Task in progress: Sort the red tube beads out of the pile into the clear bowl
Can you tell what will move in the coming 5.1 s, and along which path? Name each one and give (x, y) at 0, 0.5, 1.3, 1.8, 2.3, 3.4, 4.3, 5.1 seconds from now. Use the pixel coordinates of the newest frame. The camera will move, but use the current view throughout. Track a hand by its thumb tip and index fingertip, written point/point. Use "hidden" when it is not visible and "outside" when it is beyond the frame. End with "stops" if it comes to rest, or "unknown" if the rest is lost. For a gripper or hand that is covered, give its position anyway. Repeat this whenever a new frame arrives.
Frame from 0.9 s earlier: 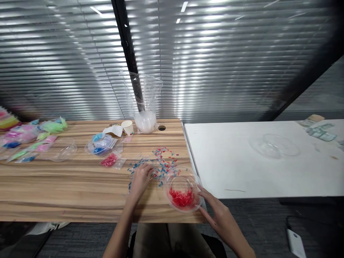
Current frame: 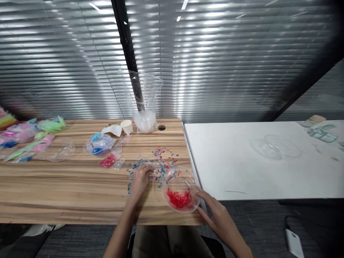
left hand: (150, 172)/(153, 173) (150, 172)/(152, 174) (162, 183)/(164, 185) (153, 176)/(157, 175) (154, 177)/(157, 177) (152, 180)/(155, 180) (148, 179)/(151, 181) (155, 175)/(159, 173)

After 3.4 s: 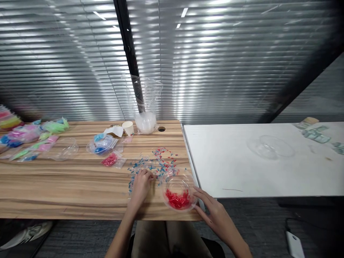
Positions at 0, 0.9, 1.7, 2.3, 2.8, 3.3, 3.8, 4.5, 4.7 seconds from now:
left hand: (152, 178)/(155, 179) (149, 177)/(151, 179) (155, 172)/(159, 171) (156, 177)/(158, 176) (153, 173)/(156, 173) (157, 170)/(160, 168) (156, 171)/(158, 173) (153, 171)/(157, 172) (153, 172)/(157, 172)

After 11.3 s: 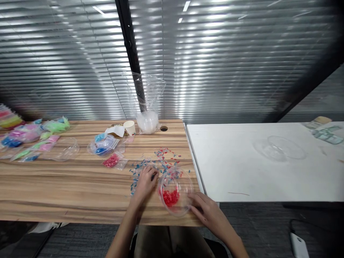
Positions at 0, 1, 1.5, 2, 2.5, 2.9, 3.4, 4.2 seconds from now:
clear plastic bowl: (176, 192) (177, 192) (178, 193) (181, 192) (186, 189) stops
left hand: (157, 174)/(159, 175) (158, 175)/(159, 175) (157, 175)/(158, 174) (157, 175)/(160, 175) (158, 175)/(161, 177) (158, 175)/(159, 177) (156, 175)/(160, 178) (166, 180)/(171, 182)
right hand: (192, 205)/(186, 198) (192, 205)/(186, 197) (193, 205)/(187, 197) (199, 206)/(193, 197) (205, 206)/(198, 195) (204, 205)/(197, 194) stops

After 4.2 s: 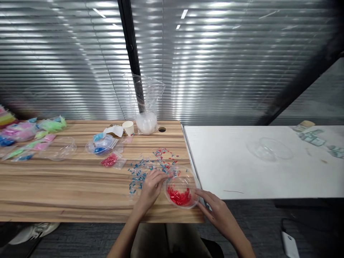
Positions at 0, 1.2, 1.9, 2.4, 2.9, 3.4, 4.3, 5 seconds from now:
clear plastic bowl: (182, 188) (182, 189) (186, 189) (184, 186) (194, 189) (197, 196) (194, 195) (193, 194)
left hand: (165, 178)/(170, 180) (145, 191)/(139, 179) (140, 187)/(135, 174) (148, 181)/(143, 166) (172, 190)/(174, 173) (161, 194)/(163, 178) (166, 180)/(165, 182) (163, 181)/(164, 181)
right hand: (199, 203)/(193, 192) (198, 201)/(191, 191) (205, 204)/(198, 194) (202, 202)/(195, 191) (213, 207)/(206, 196) (215, 216)/(209, 204) (215, 215)/(207, 203) (214, 212)/(206, 202)

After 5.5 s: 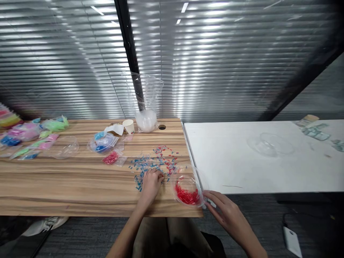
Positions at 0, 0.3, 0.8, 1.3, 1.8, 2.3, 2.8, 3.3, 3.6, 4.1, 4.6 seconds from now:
clear plastic bowl: (189, 187) (186, 189) (193, 188) (191, 189) (191, 190) (188, 188) (185, 189) (184, 189) (182, 191) stops
left hand: (161, 178)/(163, 178) (166, 176)/(167, 177) (164, 169)/(167, 169) (167, 172)/(169, 174) (169, 173)/(172, 174) (166, 172)/(170, 173) (165, 171)/(168, 172) (167, 170)/(169, 173) (170, 173)/(172, 177) (171, 175)/(172, 179) (172, 176)/(172, 180)
right hand: (208, 203)/(201, 195) (207, 203)/(199, 194) (213, 205)/(206, 196) (212, 207)/(204, 198) (212, 205)/(204, 197) (209, 203)/(200, 194) (204, 202)/(196, 193) (202, 203)/(194, 194) (200, 204)/(193, 195) (197, 204)/(189, 190) (195, 203)/(187, 189)

